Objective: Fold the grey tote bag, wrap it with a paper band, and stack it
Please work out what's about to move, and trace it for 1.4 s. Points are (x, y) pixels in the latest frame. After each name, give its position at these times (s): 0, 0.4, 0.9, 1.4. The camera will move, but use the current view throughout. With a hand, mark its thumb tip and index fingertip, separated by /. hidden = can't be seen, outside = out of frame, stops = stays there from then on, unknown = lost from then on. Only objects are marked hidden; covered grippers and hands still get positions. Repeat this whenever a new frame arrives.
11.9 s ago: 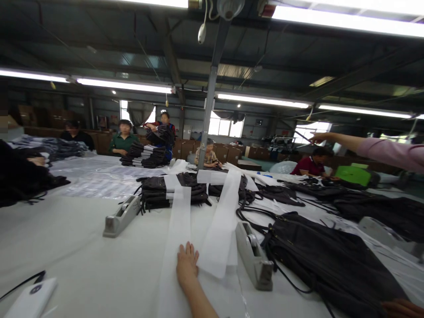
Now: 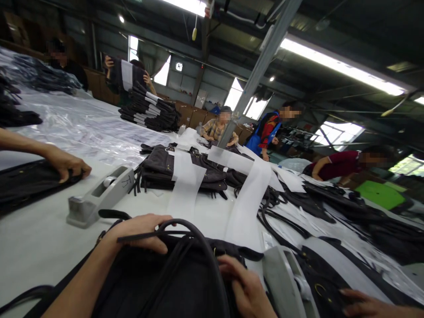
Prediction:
dark grey tote bag: (166, 284) (192, 287) (158, 294) (189, 290)
left hand: (163, 251)/(173, 234) (180, 298)/(174, 314) unknown
right hand: (231, 278)/(218, 257) (200, 235)/(207, 240) (206, 264)/(208, 258) (225, 208)/(223, 191)

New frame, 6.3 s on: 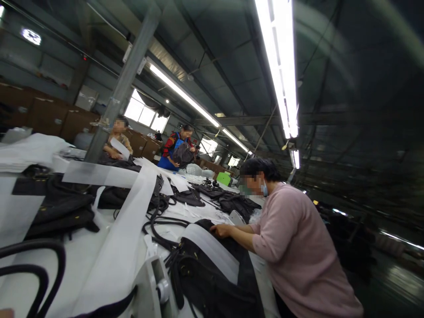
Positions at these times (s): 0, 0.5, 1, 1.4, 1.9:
small white strip tag: hidden hidden hidden outside (27, 247)

